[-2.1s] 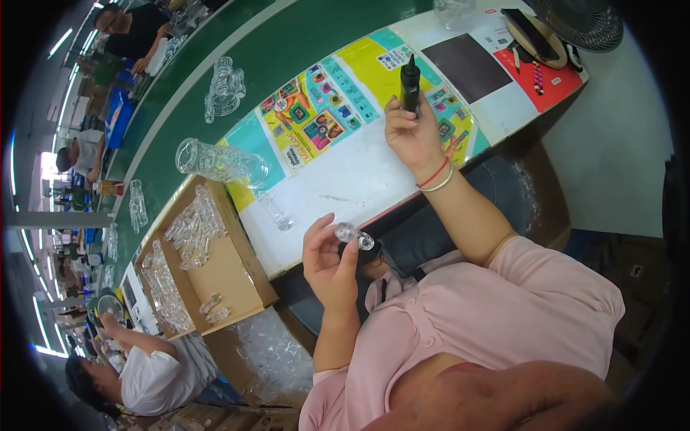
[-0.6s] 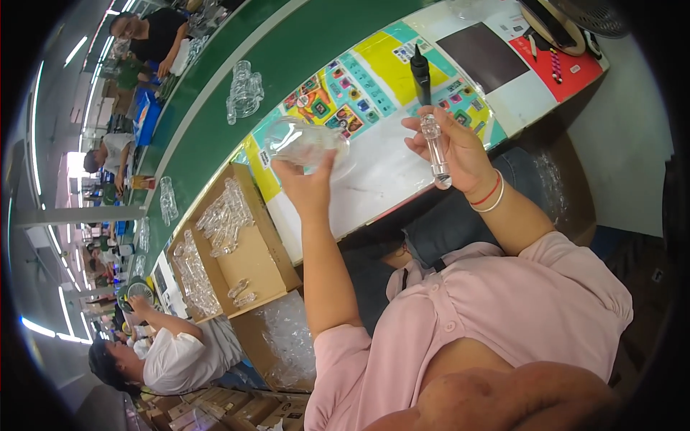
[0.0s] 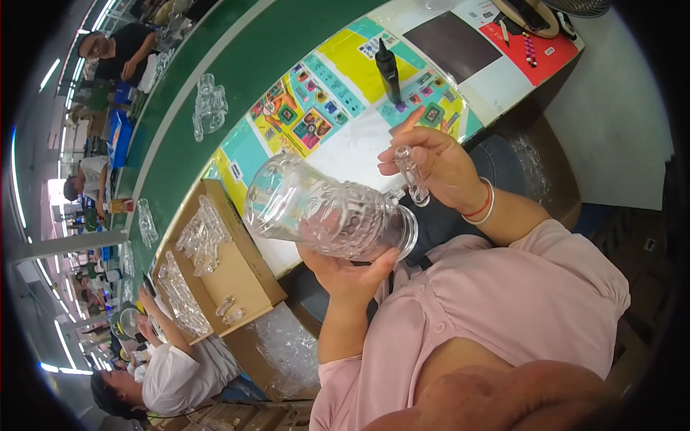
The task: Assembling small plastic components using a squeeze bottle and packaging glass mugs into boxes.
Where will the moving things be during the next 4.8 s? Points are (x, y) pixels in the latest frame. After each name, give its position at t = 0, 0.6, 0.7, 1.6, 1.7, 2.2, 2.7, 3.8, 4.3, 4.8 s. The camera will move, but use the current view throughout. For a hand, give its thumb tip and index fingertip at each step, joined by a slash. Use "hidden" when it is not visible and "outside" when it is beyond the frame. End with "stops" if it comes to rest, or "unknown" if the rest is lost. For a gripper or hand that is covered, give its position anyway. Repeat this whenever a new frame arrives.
clear mug-shaped body: (329, 213) (332, 221) (334, 235) (316, 249) (290, 267) (266, 288) (325, 238) (289, 287) (303, 290) (420, 363)
small clear plastic arm piece: (411, 176) (404, 213) (413, 226) (389, 259) (369, 259) (319, 255) (331, 273) (313, 321) (321, 322) hidden
small clear plastic arm piece: (273, 215) (273, 215) (273, 215) (273, 215) (273, 215) (273, 215) (273, 215) (328, 257) (344, 267) hidden
left hand: (391, 247)/(296, 214) (396, 258)/(298, 224) (397, 273)/(305, 240) (374, 289)/(290, 243) (364, 299)/(262, 275) (347, 307)/(252, 316) (346, 302)/(276, 264) (311, 311)/(281, 272) (335, 313)/(296, 274) (432, 353)/(424, 334)
right hand: (418, 148)/(396, 141) (408, 207)/(389, 181) (430, 170)/(386, 151) (336, 176)/(312, 211) (343, 208)/(316, 225) (361, 282)/(330, 248) (378, 255)/(341, 229) (320, 239)/(305, 232) (345, 262)/(323, 239) (444, 351)/(392, 340)

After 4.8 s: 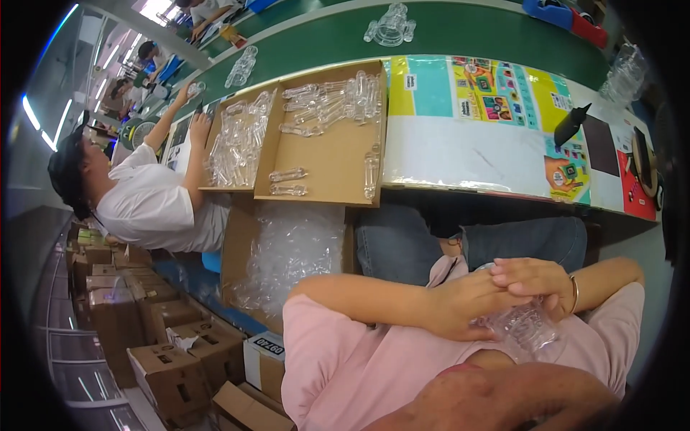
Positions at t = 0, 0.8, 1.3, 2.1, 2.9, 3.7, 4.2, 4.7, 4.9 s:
clear mug-shaped body: (517, 318) (482, 237) (437, 147) (544, 33) (540, 42) stops
left hand: (489, 333)/(524, 297) (462, 257)/(483, 189) (407, 152)/(431, 130) (490, 183)/(485, 157) (485, 188)/(508, 165) (491, 179)/(515, 168) (488, 185)/(512, 172) (479, 181)/(505, 168) (473, 172)/(495, 156)
right hand: (560, 301)/(509, 284) (532, 156)/(487, 166) (510, 192)/(489, 175) (561, 38)/(551, 45) (571, 204)/(589, 175) (586, 189)/(591, 162) (585, 193)/(591, 166) (570, 180)/(580, 159) (568, 166)/(577, 155)

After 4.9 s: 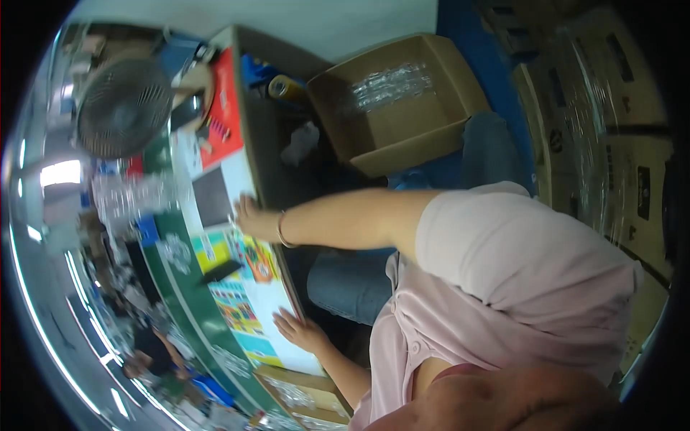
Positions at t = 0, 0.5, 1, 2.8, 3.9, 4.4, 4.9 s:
plastic-wrapped stack of clear bodies: (388, 89) (388, 89) (382, 100) (218, 360) (214, 376) (209, 399) (211, 398)
clear mug-shaped body: hidden hidden hidden hidden outside (217, 353) (215, 345)
left hand: (300, 320)/(281, 311) (369, 147)/(362, 137) (360, 134)/(352, 125) (324, 364)/(294, 340) (222, 387)/(203, 388) (190, 416)/(176, 411) (182, 419)/(174, 410)
right hand: (253, 224)/(238, 215) (428, 114)/(419, 104) (433, 96)/(428, 89) unknown

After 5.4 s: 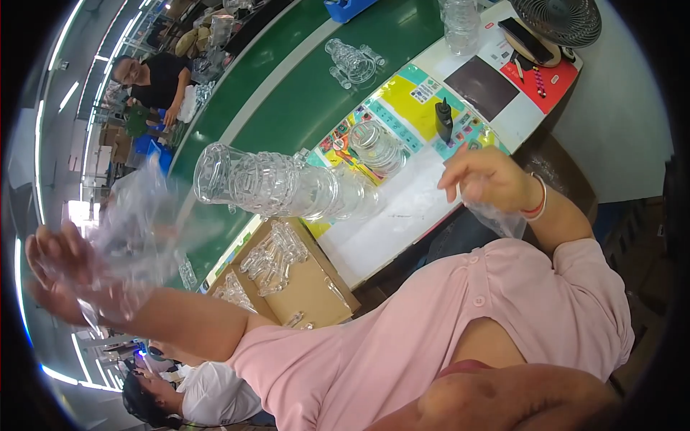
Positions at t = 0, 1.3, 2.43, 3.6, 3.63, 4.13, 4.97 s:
clear mug-shaped body: hidden (315, 183) (251, 114) (330, 151) stops
clear mug-shaped body: hidden hidden (338, 208) (338, 208) (338, 208) (348, 203) (372, 185)
clear plastic bag: (496, 213) (301, 135) (389, 219) (411, 281) (388, 274) (328, 347) hidden
clear plastic bag: (129, 237) (297, 248) (229, 178) (398, 278) (385, 274) (324, 351) hidden
left hand: (36, 266)/(51, 230) (300, 214)/(276, 181) (211, 77)/(183, 81) (419, 289)/(400, 219) (410, 287)/(396, 227) (337, 352)/(332, 355) (353, 321)/(346, 312)
right hand: (473, 187)/(451, 185) (303, 28)/(274, 19) (345, 215)/(320, 168) (405, 286)/(401, 269) (396, 289)/(388, 270) (348, 212)/(332, 186) (441, 222)/(431, 226)

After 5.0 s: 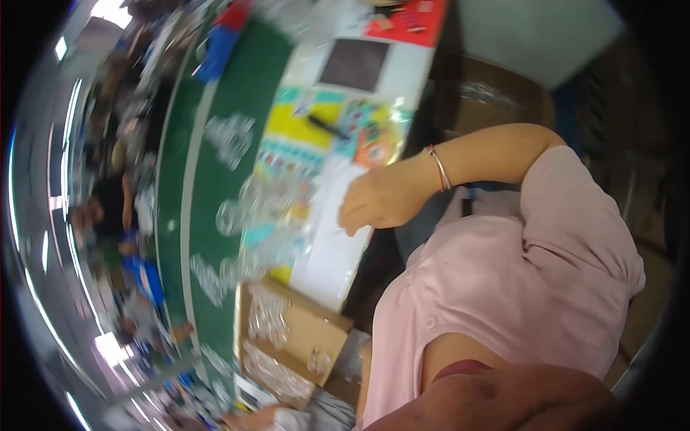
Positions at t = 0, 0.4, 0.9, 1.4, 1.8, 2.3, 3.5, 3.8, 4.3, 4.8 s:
long plastic-wrapped stack of clear bodies: (487, 93) (487, 93) (487, 93) (481, 108) (475, 122) (513, 114) (259, 208) (278, 252) (238, 282) (231, 276)
left hand: (373, 327)/(364, 321) (447, 184)/(447, 174) (465, 118)/(460, 113) (454, 91)/(446, 106) (454, 100)/(452, 109) (475, 109)/(475, 112) (250, 321)/(131, 310) (264, 332)/(149, 340) (299, 347)/(174, 309) (336, 268)/(248, 268)
right hand: (370, 226)/(360, 235) (497, 139)/(494, 134) (525, 122)/(524, 112) (513, 138)/(511, 128) (508, 154)/(509, 142) (562, 170)/(558, 146) (365, 239)/(340, 199) (328, 217)/(295, 163) (153, 426)/(89, 380) outside/(107, 396)

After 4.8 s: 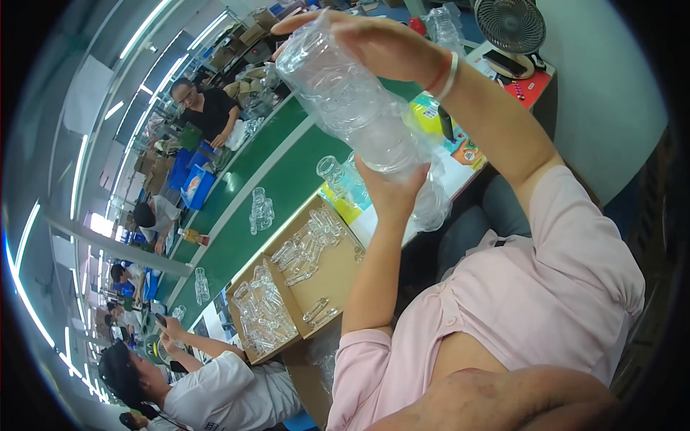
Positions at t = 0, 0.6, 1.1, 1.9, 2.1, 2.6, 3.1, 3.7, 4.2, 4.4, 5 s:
long plastic-wrapped stack of clear bodies: (364, 124) (376, 122) (367, 127) (362, 124) (354, 137) (357, 109) (365, 103) (383, 147) (390, 130) (394, 128) (398, 120)
clear mug-shaped body: hidden hidden hidden (321, 87) (306, 112) (334, 30) (341, 9) (406, 37) (428, 85) stops
clear plastic bag: hidden (328, 69) (304, 75) outside (462, 52) (460, 62) (449, 54) (454, 55) (469, 96) (475, 87) (422, 34)
left hand: (426, 168)/(364, 143) (426, 159)/(357, 139) (403, 141)/(325, 129) (401, 136)/(320, 128) (403, 153)/(319, 150) (401, 163)/(334, 153) (412, 158)/(340, 152) (416, 153)/(355, 140) (410, 153)/(331, 146) (401, 151)/(329, 148) (398, 166)/(319, 173)
right hand: (342, 34)/(284, 37) (314, 40)/(310, 38) (267, 28)/(262, 38) outside (345, 54)/(315, 40) (350, 61)/(307, 24) (349, 41)/(303, 2) (401, 35)/(391, 16) (430, 88)/(417, 66) (431, 69)/(423, 57) outside

